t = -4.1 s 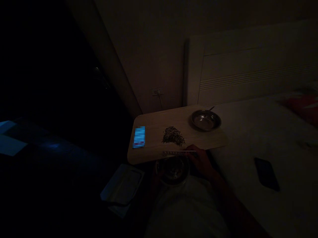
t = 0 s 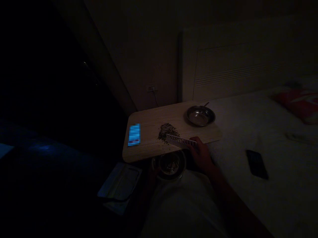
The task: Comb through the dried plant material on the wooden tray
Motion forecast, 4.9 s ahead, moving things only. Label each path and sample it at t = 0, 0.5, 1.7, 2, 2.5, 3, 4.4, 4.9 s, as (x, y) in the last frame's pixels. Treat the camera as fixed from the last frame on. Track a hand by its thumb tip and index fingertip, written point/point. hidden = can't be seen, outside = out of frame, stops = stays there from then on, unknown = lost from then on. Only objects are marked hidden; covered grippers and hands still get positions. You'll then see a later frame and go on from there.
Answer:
white slotted plastic comb: (180, 141) (179, 144) (180, 142) (178, 140) (179, 140) (177, 141) (170, 146) (174, 145)
right hand: (189, 144)/(189, 143) (187, 146)/(188, 145) (187, 145)/(188, 144) (185, 144)/(185, 142) (185, 143)/(186, 142) (184, 144)/(185, 142) (178, 148)/(179, 147) (182, 146)/(183, 145)

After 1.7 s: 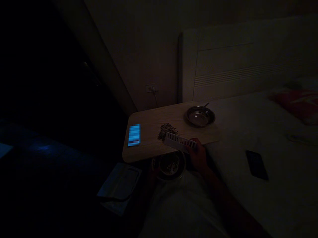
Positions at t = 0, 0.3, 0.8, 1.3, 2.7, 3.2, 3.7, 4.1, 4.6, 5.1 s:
white slotted plastic comb: (180, 142) (178, 140) (179, 141) (177, 141) (170, 147) (174, 146) (168, 148) (177, 143) (184, 137) (180, 137)
right hand: (187, 146)/(188, 144) (185, 144)/(185, 142) (185, 144)/(186, 143) (184, 144)/(185, 143) (178, 148)/(179, 147) (181, 147)/(183, 145) (176, 149)/(176, 147) (184, 146)/(185, 144) (190, 140)/(192, 139) (187, 140)/(187, 138)

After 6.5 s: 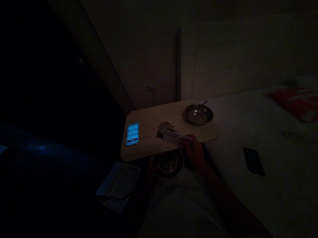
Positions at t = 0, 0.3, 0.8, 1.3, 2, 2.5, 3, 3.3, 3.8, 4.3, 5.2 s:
white slotted plastic comb: (177, 139) (176, 140) (171, 139) (166, 140) (172, 157) (182, 135) (188, 133) (180, 134) (172, 134) (172, 134) (173, 139)
right hand: (184, 142)/(184, 140) (183, 143)/(183, 141) (178, 143)/(177, 141) (173, 143)/(169, 140) (180, 156)/(174, 156) (190, 140)/(189, 137) (194, 138)/(196, 133) (189, 139)/(186, 135) (182, 139)/(177, 135) (181, 139)/(177, 135) (183, 142)/(180, 138)

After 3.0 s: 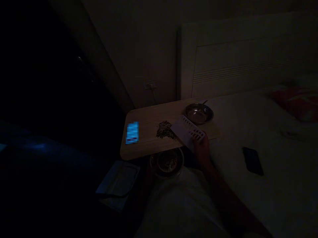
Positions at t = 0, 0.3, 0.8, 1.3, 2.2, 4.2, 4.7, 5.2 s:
white slotted plastic comb: (188, 132) (180, 134) (172, 134) (171, 133) (172, 138) (166, 144) (162, 148) (163, 150)
right hand: (193, 138)/(196, 132) (189, 139)/(186, 134) (181, 138)/(177, 134) (181, 138)/(177, 134) (182, 141)/(179, 137) (176, 146)/(173, 143) (169, 147)/(165, 146) (170, 149)/(164, 149)

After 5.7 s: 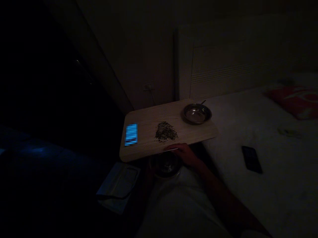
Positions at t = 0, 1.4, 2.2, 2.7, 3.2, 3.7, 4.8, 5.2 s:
white slotted plastic comb: (164, 151) (168, 149) (178, 137) (177, 137) (177, 137) (177, 137) (188, 134) (189, 134)
left hand: (159, 163)/(153, 154) (158, 163)/(153, 154) (157, 165)/(153, 155) (157, 166)/(154, 156) (157, 165)/(153, 156) (157, 166)/(154, 155) (157, 169)/(154, 155) (156, 170)/(154, 155)
right hand: (171, 150)/(166, 150) (178, 148)/(175, 147) (186, 141)/(184, 136) (186, 142)/(184, 138) (186, 142)/(185, 137) (186, 142)/(185, 137) (193, 141)/(196, 135) (195, 141)/(198, 135)

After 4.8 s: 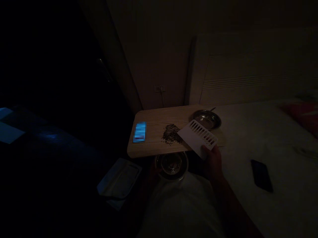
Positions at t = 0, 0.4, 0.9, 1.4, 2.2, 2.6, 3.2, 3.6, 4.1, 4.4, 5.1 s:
white slotted plastic comb: (197, 138) (199, 138) (198, 138) (192, 140) (191, 140) (190, 141) (190, 142) (192, 143) (191, 143) (190, 143) (188, 146)
right hand: (203, 146)/(205, 140) (205, 146)/(208, 140) (204, 145)/(205, 141) (199, 147)/(197, 142) (199, 148)/(197, 142) (198, 148)/(196, 143) (198, 148)/(196, 144) (199, 148)/(197, 144) (199, 148)/(197, 144) (198, 149)/(196, 144) (196, 150)/(195, 147)

